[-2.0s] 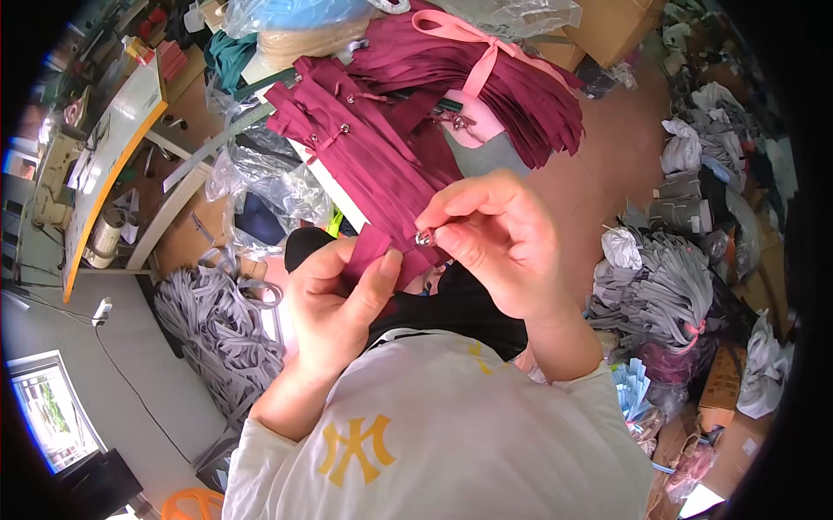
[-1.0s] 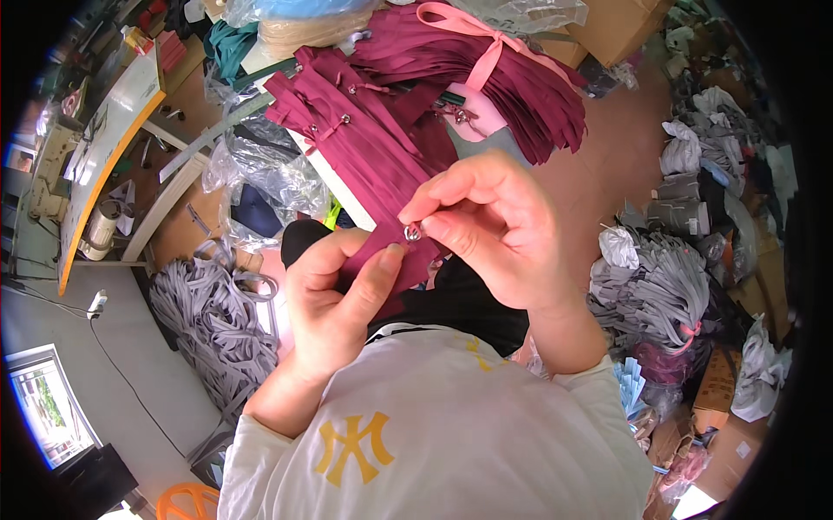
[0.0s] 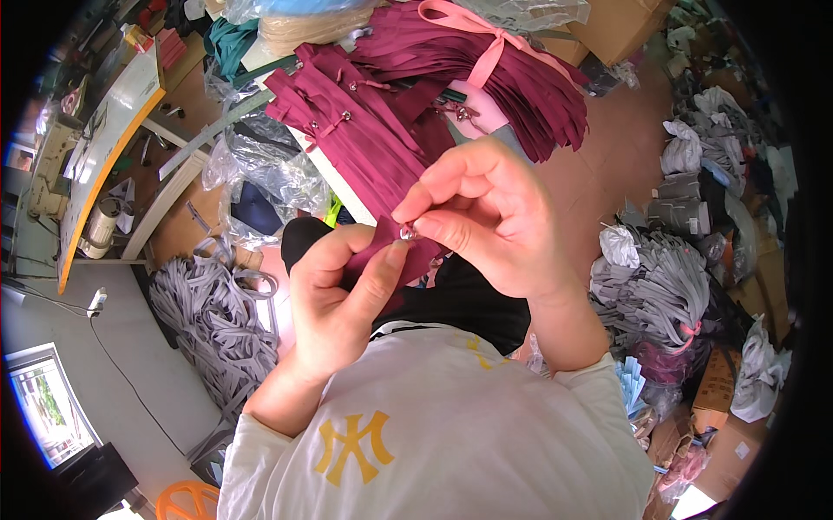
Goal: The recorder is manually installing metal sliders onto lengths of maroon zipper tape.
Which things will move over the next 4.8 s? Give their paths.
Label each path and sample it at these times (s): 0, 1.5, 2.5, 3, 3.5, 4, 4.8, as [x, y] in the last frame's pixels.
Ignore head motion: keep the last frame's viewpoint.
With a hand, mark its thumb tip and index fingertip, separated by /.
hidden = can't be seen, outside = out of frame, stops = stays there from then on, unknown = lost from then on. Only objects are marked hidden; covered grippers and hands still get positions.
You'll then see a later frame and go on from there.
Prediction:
maroon zipper tape: [388, 250] [392, 242] [401, 262] [402, 264] [409, 274] [407, 263] [417, 263]
metal slider with maroon pull: [407, 233] [386, 205] [384, 222] [382, 226] [395, 249] [391, 235] [402, 248]
left hand: [397, 256]/[397, 248] [371, 231]/[361, 174] [360, 237]/[373, 213] [376, 239]/[375, 213] [393, 258]/[382, 241] [365, 244]/[374, 218] [387, 262]/[371, 223]
right hand: [428, 222]/[433, 180] [411, 236]/[405, 226] [407, 244]/[411, 228] [404, 243]/[406, 233] [410, 255]/[414, 234] [419, 253]/[414, 220] [419, 253]/[418, 247]

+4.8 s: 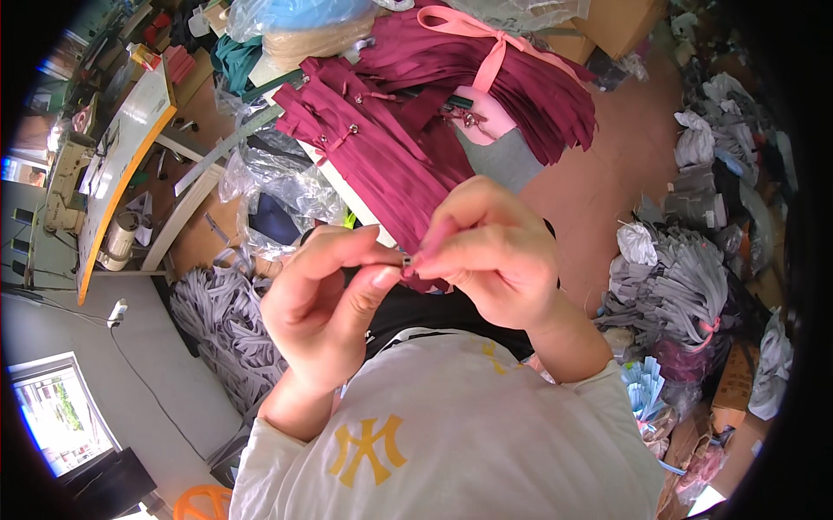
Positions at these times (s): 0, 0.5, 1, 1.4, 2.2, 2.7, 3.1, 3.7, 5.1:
maroon zipper tape: [422, 276] [438, 279] [425, 265] [409, 258] [416, 247] [417, 249] [428, 251] [426, 260] [376, 241]
metal slider with maroon pull: [406, 261] [436, 307] [424, 290] [425, 296] [426, 267] [423, 270] [420, 257] [406, 252] [382, 229]
left hand: [392, 275]/[376, 238] [412, 310]/[413, 293] [407, 300]/[404, 284] [414, 311]/[406, 294] [413, 285]/[411, 278] [414, 294]/[403, 281] [407, 287]/[402, 252] [381, 241]/[383, 233] [331, 186]/[341, 203]
right hand: [424, 265]/[421, 261] [445, 302]/[457, 300] [439, 294]/[450, 271] [436, 296]/[436, 283] [439, 277]/[450, 273] [440, 283]/[447, 273] [442, 273]/[446, 244] [410, 283]/[415, 262] [380, 241]/[392, 256]

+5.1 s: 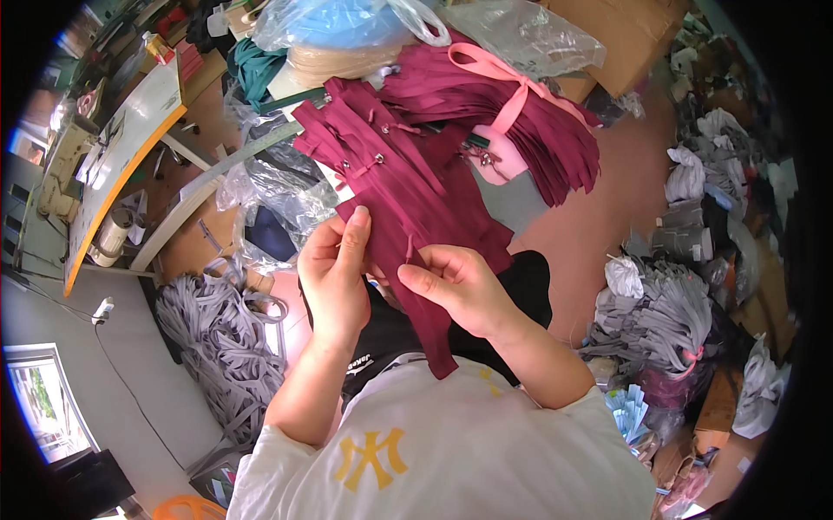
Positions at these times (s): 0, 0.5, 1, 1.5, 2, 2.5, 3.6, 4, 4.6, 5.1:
maroon zipper tape: [401, 273] [380, 207] stops
metal slider with maroon pull: [407, 261] [348, 168] stops
maroon zipper tape: hidden hidden hidden hidden hidden [494, 24] [361, 274] [376, 273] [432, 292] [425, 307]
metal slider with maroon pull: hidden hidden hidden hidden hidden hidden [483, 158] [501, 155] hidden hidden
left hand: [359, 215]/[367, 233] [316, 140]/[301, 126] [353, 138]/[344, 119] [322, 242]/[315, 222] [333, 266]/[333, 252] [345, 264]/[347, 251] [328, 248]/[371, 221] [363, 251]/[382, 242] [426, 297]/[438, 281] [392, 281]/[416, 285]
right hand: [402, 273]/[411, 287] [424, 218]/[432, 181] [438, 248]/[441, 230] [491, 122]/[492, 100] [491, 90]/[497, 78] [512, 16]/[511, 20] [491, 165]/[494, 158] [501, 155]/[506, 152] [453, 275]/[445, 267] [435, 279]/[431, 267]

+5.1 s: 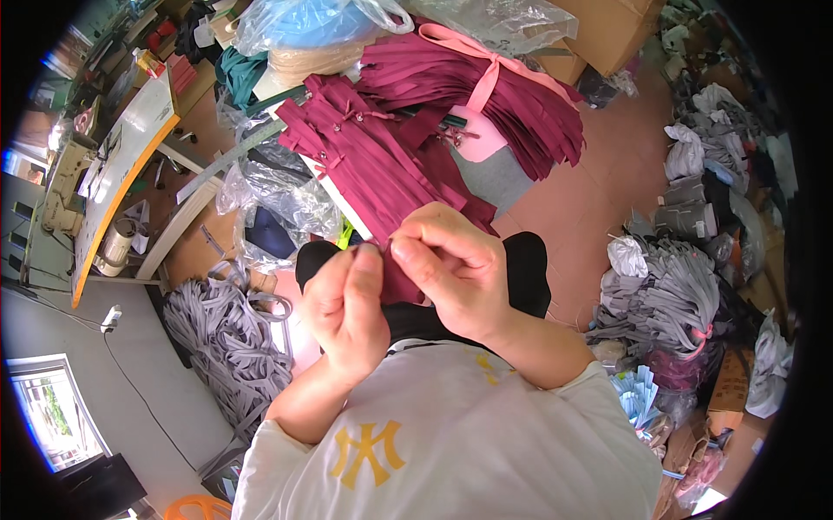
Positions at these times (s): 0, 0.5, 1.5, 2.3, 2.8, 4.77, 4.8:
maroon zipper tape: [394, 279] [363, 246] [410, 283] [409, 278] [394, 252] [387, 255] [386, 255]
metal slider with maroon pull: hidden [435, 212] [410, 247] [405, 253] [378, 228] [364, 236] [363, 236]
left hand: [359, 255]/[386, 259] [368, 250]/[385, 246] [396, 281]/[406, 276] [399, 276]/[407, 269] [381, 252]/[390, 237] [347, 245]/[358, 234] [350, 246]/[359, 235]
right hand: [400, 250]/[397, 239] [447, 228]/[427, 193] [425, 242]/[414, 238] [418, 242]/[407, 238] [415, 247]/[423, 208] [394, 254]/[406, 240] [393, 254]/[405, 239]

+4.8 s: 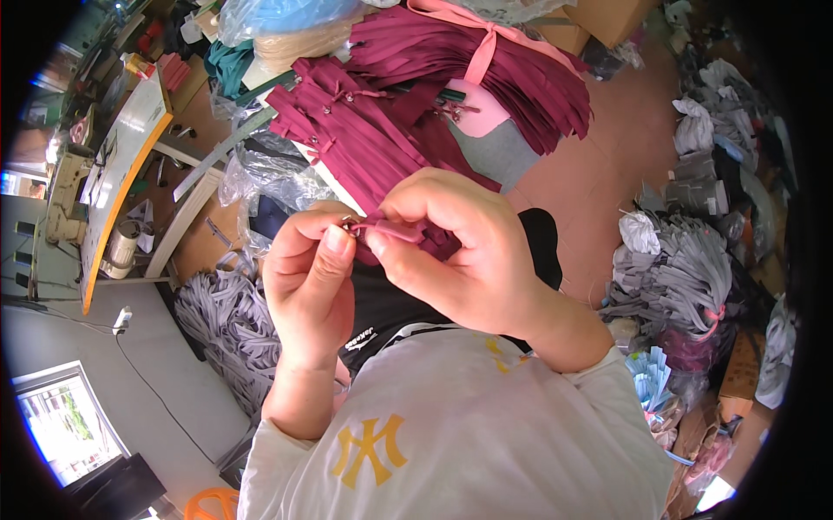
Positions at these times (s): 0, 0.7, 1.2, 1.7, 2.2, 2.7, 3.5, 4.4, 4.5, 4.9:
maroon zipper tape: [375, 244] [392, 269] [385, 257] [376, 259] [379, 281] [379, 271] [394, 272] [388, 280] [390, 280] [395, 279]
metal slider with maroon pull: [349, 226] [365, 257] [400, 296] [378, 293] [363, 254] [367, 249] [368, 254] [371, 262] [372, 260] [385, 271]
left hand: [336, 237]/[346, 224] [370, 259]/[358, 243] [400, 293]/[376, 294] [374, 286]/[359, 287] [358, 269]/[344, 256] [357, 260]/[352, 242] [367, 263]/[352, 247] [363, 275]/[356, 257] [361, 272]/[358, 256] [382, 284]/[371, 266]
right hand: [382, 244]/[394, 227] [396, 261]/[395, 238] [417, 274]/[407, 266] [395, 274]/[394, 258] [392, 264]/[396, 254] [397, 255]/[404, 247] [396, 263]/[401, 248] [397, 263]/[393, 248] [401, 265]/[399, 247] [407, 271]/[407, 252]

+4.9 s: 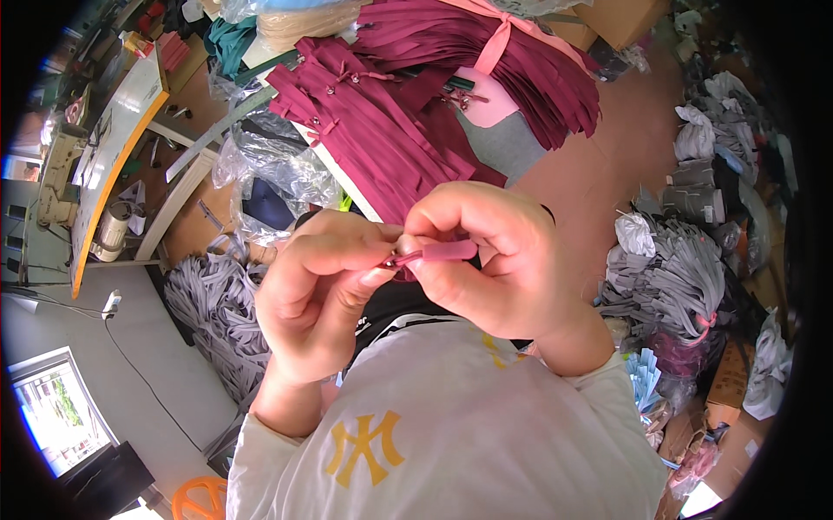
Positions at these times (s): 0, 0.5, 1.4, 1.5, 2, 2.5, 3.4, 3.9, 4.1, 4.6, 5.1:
maroon zipper tape: [404, 270] [407, 247] [413, 255] [410, 251] [405, 238] [400, 246] [403, 250] [399, 245] [401, 241] [401, 232] [399, 226]
metal slider with maroon pull: [393, 261] [414, 287] [421, 306] [425, 296] [404, 266] [407, 277] [428, 272] [416, 286] [416, 283] [411, 267] [403, 248]
left hand: [389, 275]/[378, 255] [406, 287]/[383, 275] [408, 309]/[396, 310] [415, 305]/[406, 300] [408, 282]/[394, 261] [409, 296]/[392, 268] [389, 300]/[386, 281] [405, 299]/[395, 288] [404, 296]/[396, 288] [398, 293]/[399, 284] [375, 278]/[378, 249]
right hand: [416, 263]/[417, 242] [423, 275]/[426, 262] [425, 289]/[423, 281] [421, 286]/[427, 272] [413, 254]/[424, 244] [418, 262]/[423, 250] [432, 284]/[435, 255] [430, 294]/[431, 271] [432, 291]/[434, 274] [429, 278]/[438, 272] [433, 262]/[423, 232]

